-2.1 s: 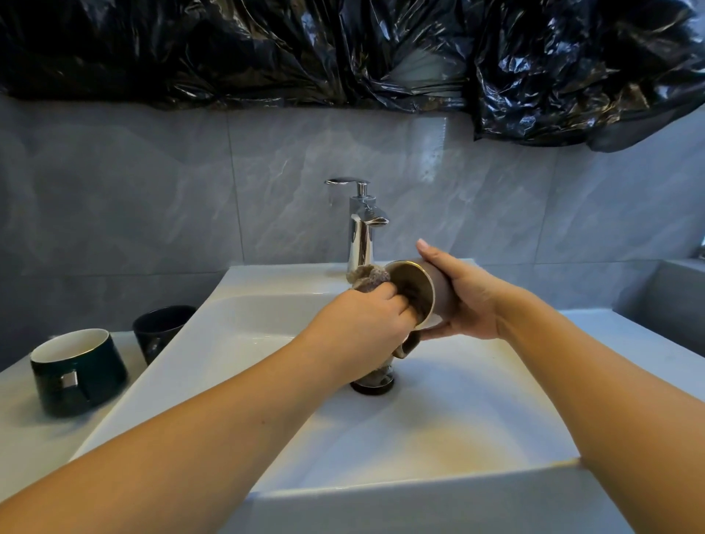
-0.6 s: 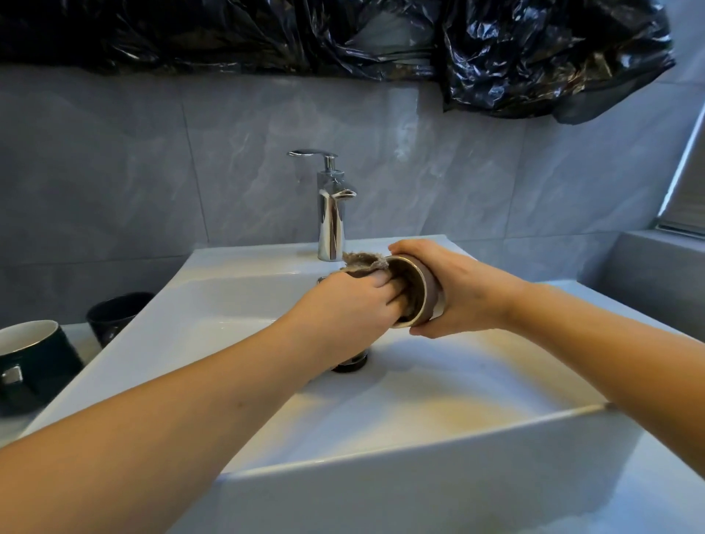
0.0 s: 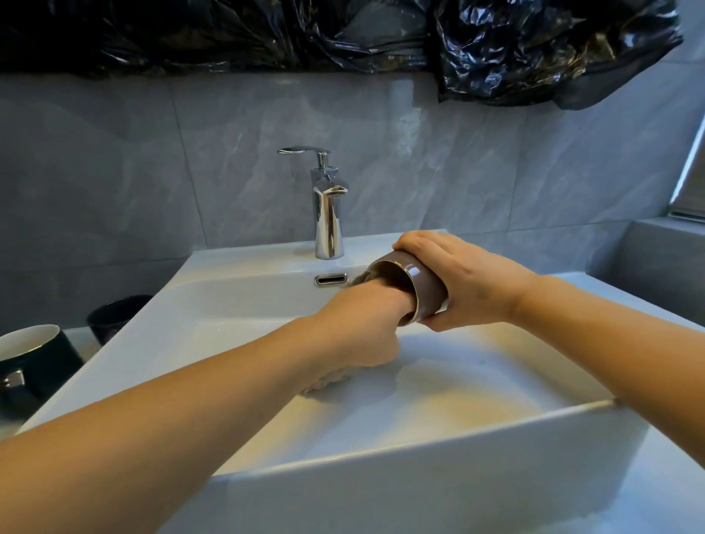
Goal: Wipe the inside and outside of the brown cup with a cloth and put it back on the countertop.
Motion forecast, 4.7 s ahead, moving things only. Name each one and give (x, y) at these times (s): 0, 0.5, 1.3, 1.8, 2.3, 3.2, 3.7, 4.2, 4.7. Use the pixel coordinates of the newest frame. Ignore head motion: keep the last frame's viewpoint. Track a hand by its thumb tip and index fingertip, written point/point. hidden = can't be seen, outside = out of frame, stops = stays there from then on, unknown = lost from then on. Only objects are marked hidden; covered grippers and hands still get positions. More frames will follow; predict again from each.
brown cup: (413, 286) (418, 275) (414, 260) (414, 270) (411, 242) (411, 275) (420, 277) (422, 274) (416, 260)
grey-beige fluffy cloth: (336, 377) (335, 360) (370, 377) (357, 372) (372, 351) (375, 372) (330, 370) (336, 372) (400, 368)
left hand: (379, 329)/(398, 319) (371, 323)/(391, 288) (394, 314)/(414, 299) (385, 316)/(409, 304) (391, 280)/(418, 265) (389, 320)/(426, 307) (382, 294)/(413, 297) (385, 287)/(403, 299) (423, 307)/(429, 297)
right hand: (418, 317)/(396, 251) (420, 311)/(403, 241) (420, 301)/(406, 219) (427, 303)/(402, 231) (418, 279)/(411, 199) (421, 316)/(399, 242) (420, 319)/(401, 235) (419, 311)/(404, 234) (420, 299)/(411, 219)

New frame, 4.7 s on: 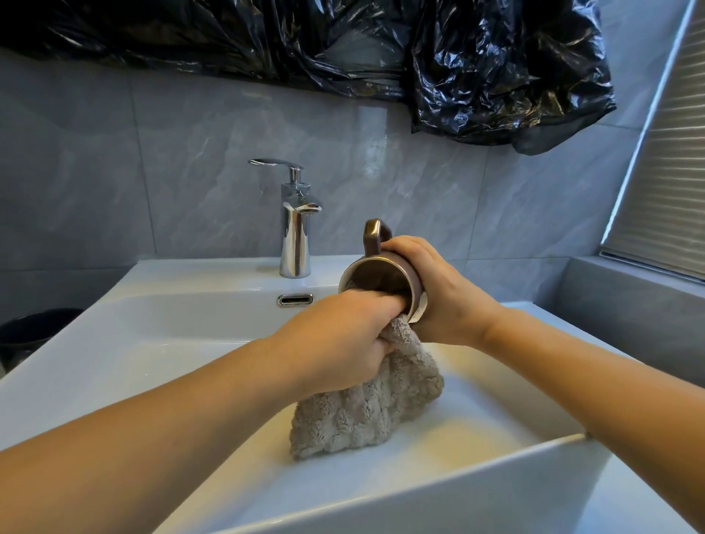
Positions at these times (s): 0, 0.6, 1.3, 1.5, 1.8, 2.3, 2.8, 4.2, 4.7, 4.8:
brown cup: (387, 284) (385, 285) (384, 278) (379, 271) (381, 263) (377, 264) (381, 282) (386, 257) (380, 263) (380, 264)
grey-beige fluffy cloth: (369, 400) (375, 395) (376, 385) (402, 379) (410, 359) (404, 350) (347, 381) (340, 345) (330, 337) (332, 335)
left hand: (394, 334)/(402, 324) (386, 341)/(402, 337) (390, 330)/(395, 329) (411, 325)/(401, 320) (410, 309)/(412, 292) (398, 308)/(404, 292) (355, 320)/(375, 318) (340, 288)/(348, 262) (328, 289)/(336, 261) (329, 286)/(340, 253)
right hand: (389, 325)/(384, 243) (388, 326)/(376, 248) (386, 313)/(379, 239) (379, 295)/(381, 232) (380, 280)/(384, 229) (378, 284)/(380, 231) (386, 320)/(378, 246) (370, 288)/(366, 248) (393, 218)/(356, 250) (385, 217)/(356, 250)

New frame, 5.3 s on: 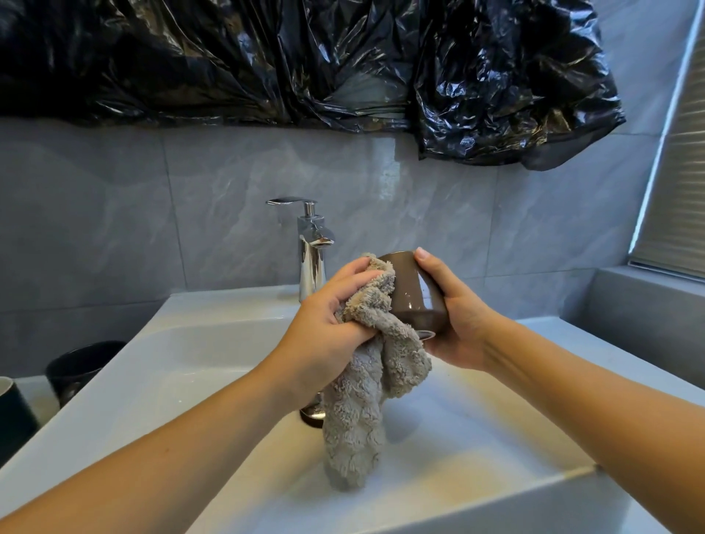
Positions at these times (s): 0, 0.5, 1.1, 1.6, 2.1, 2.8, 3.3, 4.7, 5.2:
brown cup: (414, 295) (406, 292) (398, 297) (406, 312) (412, 318) (382, 276) (390, 296) (395, 299) (389, 289)
grey-beige fluffy cloth: (367, 366) (358, 366) (343, 361) (347, 367) (364, 393) (352, 330) (360, 363) (355, 336) (361, 336)
left hand: (379, 323)/(393, 271) (361, 316)/(380, 287) (342, 311)/(361, 278) (351, 311)/(376, 269) (390, 346)/(411, 297) (344, 278)/(334, 248) (376, 318)/(365, 287) (348, 299)/(363, 251) (341, 283)/(358, 260)
right hand: (410, 254)/(382, 282) (411, 251)/(385, 284) (414, 250)/(397, 278) (406, 262)/(399, 290) (400, 281)/(393, 300) (384, 264)/(373, 266) (389, 267)/(368, 283) (383, 268)/(357, 287) (379, 269)/(357, 293)

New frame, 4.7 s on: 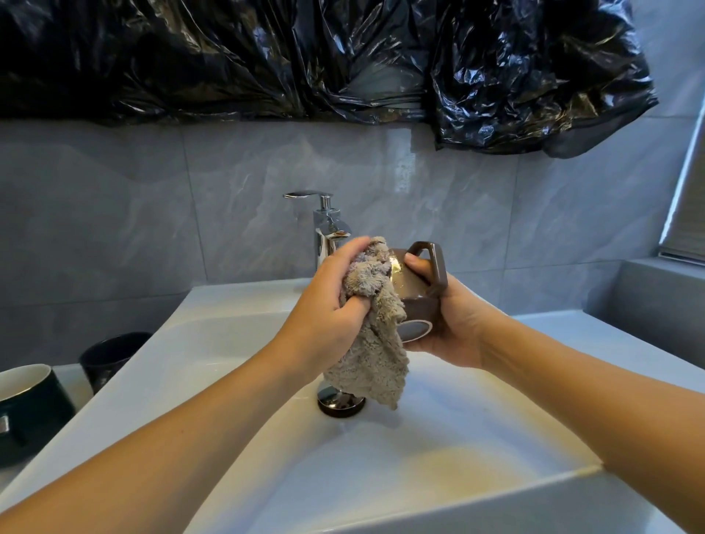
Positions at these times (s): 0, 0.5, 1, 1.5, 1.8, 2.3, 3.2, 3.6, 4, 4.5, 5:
brown cup: (412, 292) (406, 281) (416, 290) (411, 294) (404, 298) (411, 293) (416, 296) (379, 280) (411, 308) (432, 347) (425, 360)
grey-beige fluffy cloth: (372, 328) (378, 328) (372, 337) (347, 320) (352, 339) (374, 331) (376, 352) (343, 327) (359, 389) (370, 425) (358, 424)
left hand: (365, 291)/(380, 243) (357, 276)/(374, 253) (364, 290)/(388, 256) (337, 264)/(355, 248) (352, 288)/(366, 266) (358, 305)/(371, 275) (364, 324)/(378, 281) (325, 253)/(334, 225) (387, 314)/(386, 269) (402, 368)/(393, 320) (383, 374)/(376, 322)
right hand: (400, 261)/(374, 280) (396, 262)/(374, 286) (401, 259)/(378, 274) (379, 272)/(378, 276) (394, 268)/(375, 281) (396, 262)/(390, 271) (403, 259)/(402, 271) (358, 240)/(365, 258) (417, 259)/(394, 282) (432, 298)/(432, 303) (443, 334)/(429, 347)

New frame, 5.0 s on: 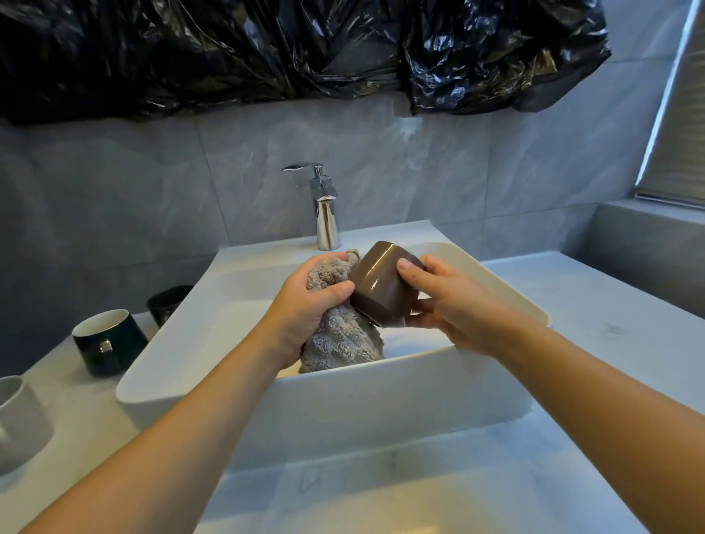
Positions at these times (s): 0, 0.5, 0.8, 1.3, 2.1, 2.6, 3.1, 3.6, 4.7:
brown cup: (386, 284) (401, 291) (408, 297) (410, 304) (423, 307) (411, 291) (426, 272) (429, 269) (448, 277)
grey-beige fluffy cloth: (339, 325) (368, 309) (362, 327) (359, 333) (368, 327) (364, 316) (381, 313) (393, 306) (416, 292)
left hand: (353, 291)/(351, 260) (362, 318)/(393, 272) (390, 319)/(390, 269) (387, 316)/(386, 278) (400, 301)/(398, 285) (363, 262)/(387, 268) (385, 260)/(395, 244) (400, 256)/(393, 247) (429, 294)/(434, 258)
right hand: (395, 264)/(391, 276) (395, 265)/(393, 282) (390, 274)/(408, 292) (414, 295)/(422, 279) (451, 296)/(437, 304) (443, 265)/(451, 282) (454, 258)/(451, 272) (447, 250)/(438, 271) (462, 258)/(462, 263)

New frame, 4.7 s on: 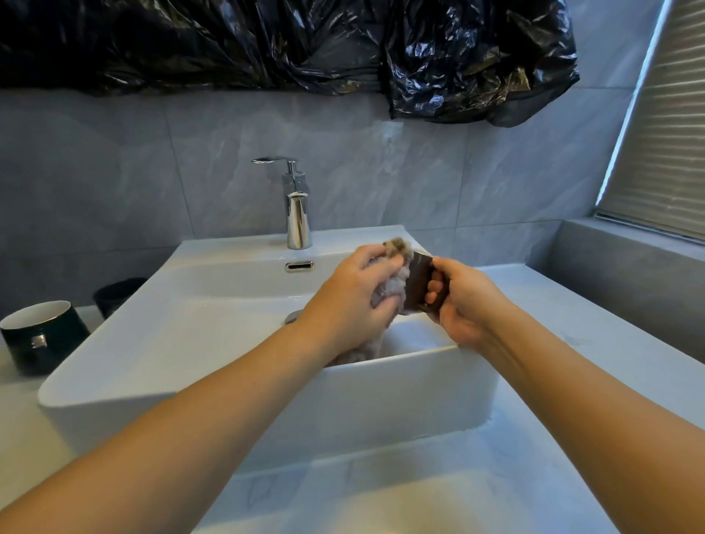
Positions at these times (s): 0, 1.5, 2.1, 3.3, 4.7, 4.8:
brown cup: (416, 282) (419, 294) (412, 260) (395, 258) (394, 246) (394, 254)
grey-beige fluffy cloth: (383, 295) (366, 335) (384, 304) (371, 313) (376, 356) (384, 385)
left hand: (396, 298)/(404, 262) (404, 267)/(413, 262) (394, 256)/(378, 248) (353, 240)/(379, 261) (372, 316)/(371, 295) (389, 356)/(392, 340)
right hand: (431, 263)/(430, 268) (418, 275)/(402, 279) (435, 271)/(419, 276) (419, 269)/(404, 270) (427, 248)/(413, 271) (427, 254)/(414, 278)

